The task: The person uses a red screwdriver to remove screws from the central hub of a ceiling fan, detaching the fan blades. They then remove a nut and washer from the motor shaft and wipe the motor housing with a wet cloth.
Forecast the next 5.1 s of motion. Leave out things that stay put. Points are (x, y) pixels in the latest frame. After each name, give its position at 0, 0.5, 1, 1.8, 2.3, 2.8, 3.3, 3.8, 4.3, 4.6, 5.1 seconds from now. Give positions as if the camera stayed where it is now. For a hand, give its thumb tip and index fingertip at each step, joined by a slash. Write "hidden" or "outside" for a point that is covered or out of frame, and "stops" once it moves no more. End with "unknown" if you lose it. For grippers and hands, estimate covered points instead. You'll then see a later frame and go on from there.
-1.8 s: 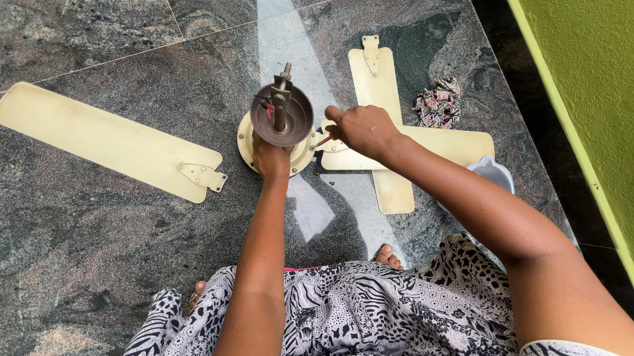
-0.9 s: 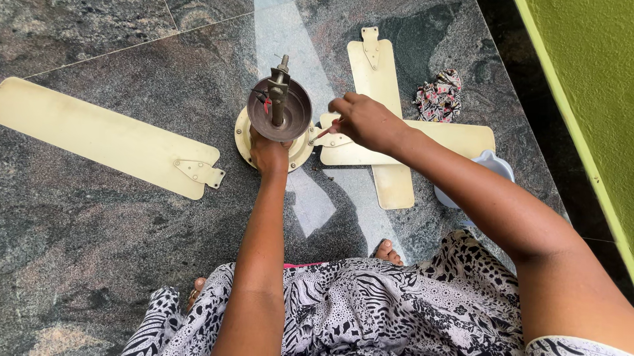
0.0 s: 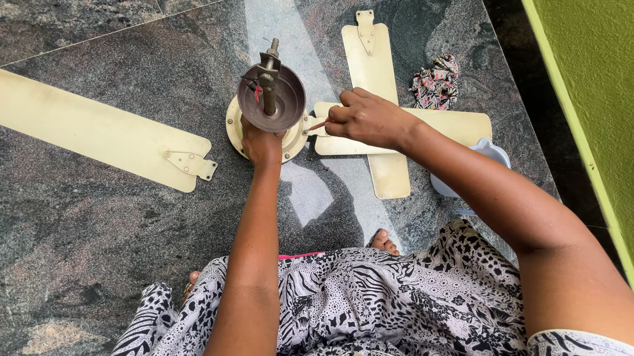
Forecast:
red screwdriver: (320, 126) (321, 125) (329, 123) (332, 110) (330, 110) (329, 111) (321, 113) (325, 108) (322, 110) (323, 116) (333, 100)
left hand: (267, 113)/(255, 107) (277, 120)/(253, 107) (280, 121)/(254, 110) (281, 121)/(252, 107) (278, 119)/(253, 107) (282, 125)/(254, 110) (284, 128)/(255, 111) (284, 127)/(255, 109) (262, 113)/(258, 111) (266, 114)/(256, 113) (281, 124)/(251, 110)
right hand: (343, 131)/(330, 126) (335, 121)/(349, 110) (351, 132)/(352, 127) (352, 109)/(346, 106) (352, 110)/(343, 104) (352, 112)/(344, 109) (336, 113)/(326, 110) (321, 76)/(326, 62) (324, 101)/(340, 103) (344, 114)/(342, 106) (338, 71)/(339, 65)

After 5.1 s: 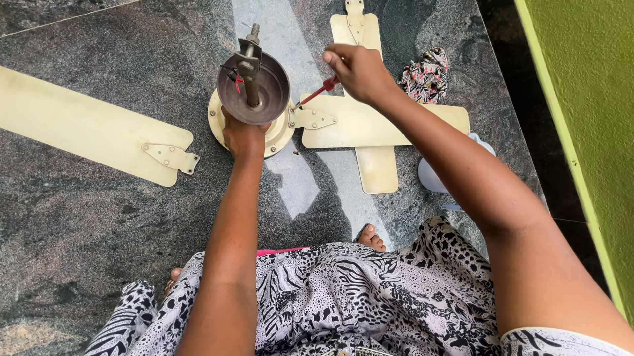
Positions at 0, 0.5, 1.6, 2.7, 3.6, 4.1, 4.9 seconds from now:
red screwdriver: (321, 90) (307, 99) (318, 104) (319, 104) (326, 102) (319, 101) (317, 97)
left hand: (268, 114)/(235, 99) (255, 102)/(242, 101) (260, 106)/(238, 99) (260, 107)/(238, 100) (274, 120)/(238, 102) (253, 104)/(241, 101) (276, 119)/(239, 100)
right hand: (327, 59)/(328, 53) (323, 100)/(314, 95) (328, 102)/(347, 98) (338, 106)/(344, 94) (345, 102)/(352, 101) (333, 99)/(335, 96) (314, 79)/(332, 93)

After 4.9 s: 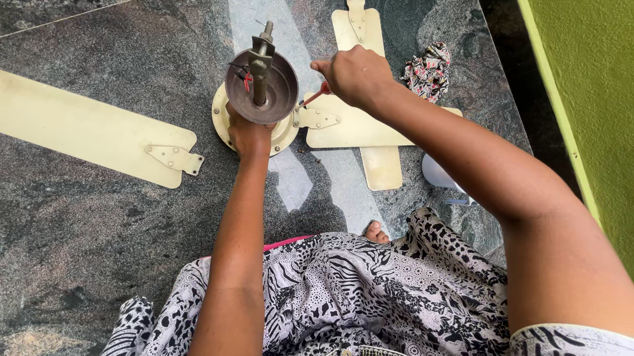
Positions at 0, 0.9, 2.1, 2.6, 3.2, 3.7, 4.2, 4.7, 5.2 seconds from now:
left hand: (277, 117)/(238, 97) (260, 105)/(238, 97) (275, 114)/(239, 99) (270, 111)/(237, 98) (271, 114)/(239, 101) (275, 118)/(238, 101) (273, 116)/(238, 100) (267, 108)/(237, 98) (273, 122)/(243, 105)
right hand: (315, 75)/(334, 89) (314, 51)/(321, 49) (320, 58)/(336, 53) (345, 80)/(322, 77) (325, 67)/(341, 62) (336, 85)/(335, 76) (328, 88)/(317, 69) (322, 77)/(325, 45) (330, 85)/(321, 55)

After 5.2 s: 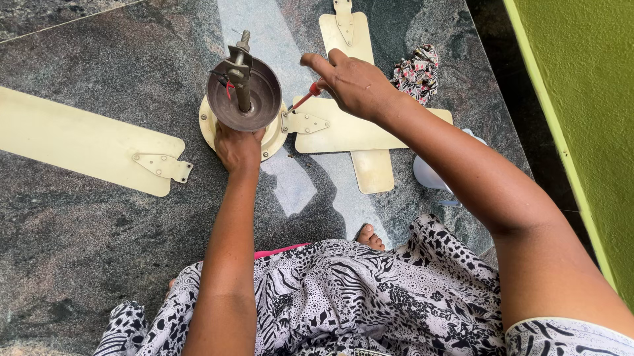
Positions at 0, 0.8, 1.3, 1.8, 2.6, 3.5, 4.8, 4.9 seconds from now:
red screwdriver: (308, 95) (310, 96) (314, 96) (316, 99) (301, 105) (314, 96) (311, 104) (306, 108)
right hand: (318, 89)/(308, 59) (317, 91)/(314, 75) (322, 79)/(340, 80) (324, 87)/(339, 86) (327, 102)/(313, 98) (306, 102)/(332, 86) (314, 106)/(306, 85) (308, 98)/(325, 74)

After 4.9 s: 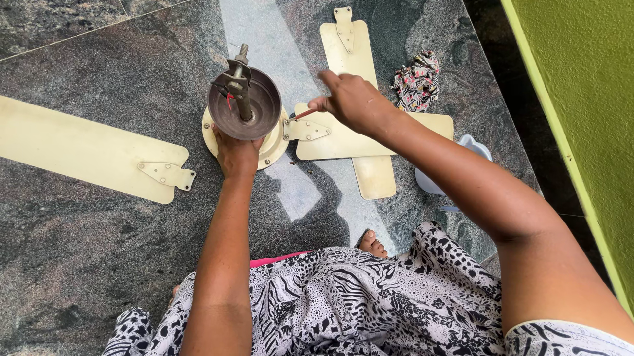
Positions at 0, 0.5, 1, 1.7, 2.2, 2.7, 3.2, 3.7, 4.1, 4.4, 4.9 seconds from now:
red screwdriver: (306, 113) (312, 110) (332, 124) (289, 80) (295, 88) (290, 113) (289, 118) (286, 119) stops
right hand: (308, 103)/(324, 80) (322, 108)/(313, 96) (348, 113)/(338, 96) (286, 124)/(297, 114) (299, 137)/(303, 130) (287, 138)/(296, 129) (283, 132)/(296, 127) (285, 134)/(294, 126) (288, 135)/(289, 127) (279, 134)/(293, 127) (285, 134)/(292, 127)

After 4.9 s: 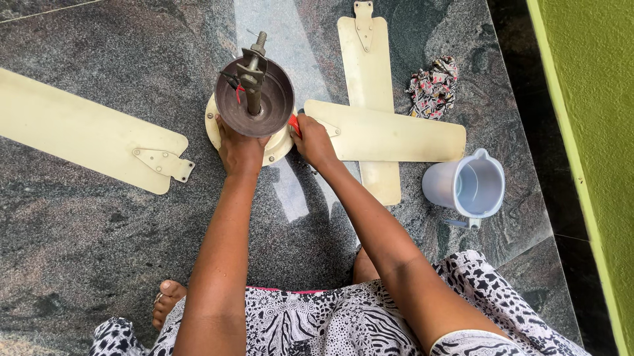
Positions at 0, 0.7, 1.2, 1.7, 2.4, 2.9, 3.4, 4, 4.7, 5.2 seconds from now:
red screwdriver: (293, 122) (352, 121) (399, 114) (385, 80) (316, 169) stops
cream fan blade: (379, 134) (379, 134) (386, 105) (397, 82) (398, 118) (398, 118) (398, 118) (398, 118) (398, 118) hidden
cream fan blade: (83, 131) (83, 131) (83, 131) (83, 131) (14, 145) (14, 128) (30, 20) (509, 44) (439, 74) (417, 98)
ceiling fan motor with shaft and brown canopy: (253, 113) (254, 110) (251, 107) (258, 107) (259, 126) stops
left hand: (270, 132)/(235, 105) (272, 128)/(232, 100) (272, 124)/(239, 93) (271, 120)/(236, 94) (163, 171)/(147, 165) (125, 186)/(129, 178) (42, 93)/(75, 68) (435, 102)/(432, 111) (361, 102)/(338, 92) (364, 179)/(356, 177)
right hand: (290, 133)/(299, 126) (330, 150)/(339, 152) (360, 109)/(376, 109) (361, 74)/(358, 75) (284, 186)/(289, 182) (174, 162)/(177, 168) (280, 134)/(287, 86) (514, 61)/(498, 65) (459, 100)/(454, 88) (396, 123)/(389, 128)

